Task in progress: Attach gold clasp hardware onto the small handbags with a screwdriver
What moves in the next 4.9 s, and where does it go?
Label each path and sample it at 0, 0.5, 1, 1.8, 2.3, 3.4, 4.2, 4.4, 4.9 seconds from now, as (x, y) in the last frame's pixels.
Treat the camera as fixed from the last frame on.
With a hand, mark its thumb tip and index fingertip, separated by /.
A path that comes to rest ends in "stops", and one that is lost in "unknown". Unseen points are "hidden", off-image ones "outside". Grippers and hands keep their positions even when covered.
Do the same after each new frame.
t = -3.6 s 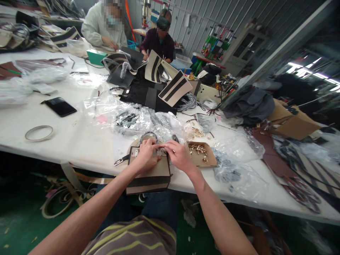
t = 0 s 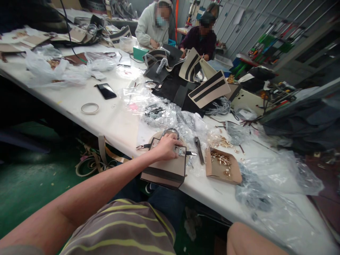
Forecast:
dark metal hand tool: (199, 149) (199, 149) (199, 149) (218, 151) (194, 147) (187, 141) (183, 144) (189, 141) (190, 139)

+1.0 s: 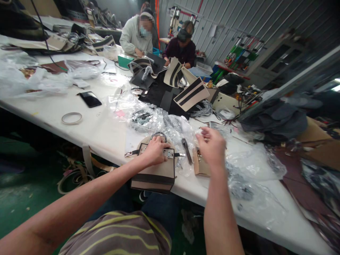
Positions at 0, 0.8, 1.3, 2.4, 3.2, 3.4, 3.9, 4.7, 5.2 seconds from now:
small beige handbag with black trim: (155, 167) (153, 168) hidden (153, 168) (154, 171) (154, 170) (153, 172) (153, 172) (154, 174)
dark metal hand tool: (186, 150) (198, 151) (177, 150) (171, 144) (170, 147) (173, 144) (174, 142) (175, 149) (172, 147)
right hand: (192, 132)/(194, 129) (199, 140)/(200, 142) (180, 137)/(179, 151) (176, 131)/(175, 146) (169, 122)/(175, 134) (178, 126)/(178, 142) (179, 118)/(181, 135) (179, 139)/(178, 154) (175, 135)/(173, 150)

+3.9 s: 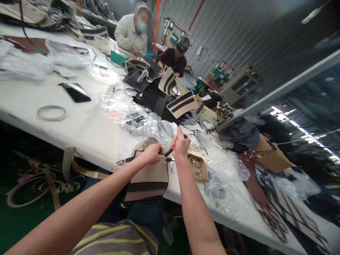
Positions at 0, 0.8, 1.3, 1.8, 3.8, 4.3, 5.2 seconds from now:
dark metal hand tool: (175, 147) (177, 154) (174, 153) (172, 152) hidden (149, 151) (151, 148)
left hand: (157, 158)/(162, 153) (156, 157)/(162, 153) (157, 158)/(162, 153) (157, 156)/(162, 154) (138, 159)/(137, 153) stops
right hand: (179, 125)/(178, 140) (180, 144)/(176, 158) (175, 140)/(172, 154) (174, 139)/(171, 153) unknown

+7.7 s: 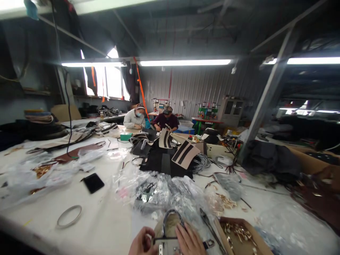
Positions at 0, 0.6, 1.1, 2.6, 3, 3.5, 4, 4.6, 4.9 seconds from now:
small beige handbag with black trim: (171, 249) outside outside outside outside outside outside outside outside
long beige tape strip: outside outside outside outside outside (172, 249) (170, 246) (167, 254) (120, 252)
left hand: (162, 245)/(156, 238) outside outside outside outside (175, 241)/outside (175, 245)/outside (179, 245)/outside (139, 224)/(138, 238)
right hand: (178, 243)/(172, 228) outside/(167, 248) outside outside outside (184, 245)/(185, 230) (179, 247)/(175, 247) (178, 247)/outside outside/(173, 248)

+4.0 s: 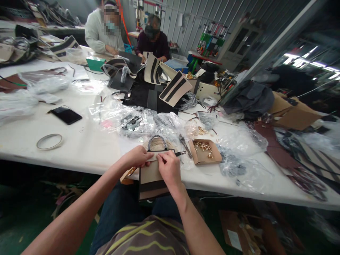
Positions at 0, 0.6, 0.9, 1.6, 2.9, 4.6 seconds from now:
long beige tape strip: (152, 157) (150, 160) (108, 165) (145, 176) (144, 172) (150, 178)
left hand: (157, 156)/(148, 166) (160, 155)/(154, 167) (119, 144)/(122, 154) (149, 175)/(149, 185) (150, 172)/(154, 182) unknown
right hand: (159, 157)/(156, 157) (158, 157)/(158, 163) (159, 162)/(154, 158) (161, 171)/(161, 158) (148, 156)/(148, 160) (146, 160)/(147, 166)

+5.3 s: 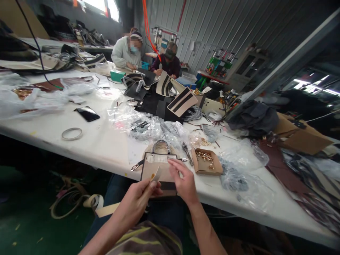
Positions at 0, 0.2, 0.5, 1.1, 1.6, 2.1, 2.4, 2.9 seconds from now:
long beige tape strip: (154, 178) (166, 178) (170, 182) (171, 169) (173, 167) (174, 169) (179, 180) (89, 169)
left hand: (159, 181)/(162, 190) (169, 182)/(169, 195) (175, 186)/(174, 194) (176, 168)/(177, 177) (177, 166)/(179, 174) (177, 170)/(181, 175) (187, 175)/(186, 189) (103, 160)/(99, 168)
right hand: (169, 168)/(164, 162) (173, 173)/(173, 164) (175, 175)/(176, 172) (176, 157)/(172, 154) (175, 156)/(171, 155) (175, 160)/(173, 166) (173, 160)/(173, 167) (176, 158)/(176, 154)

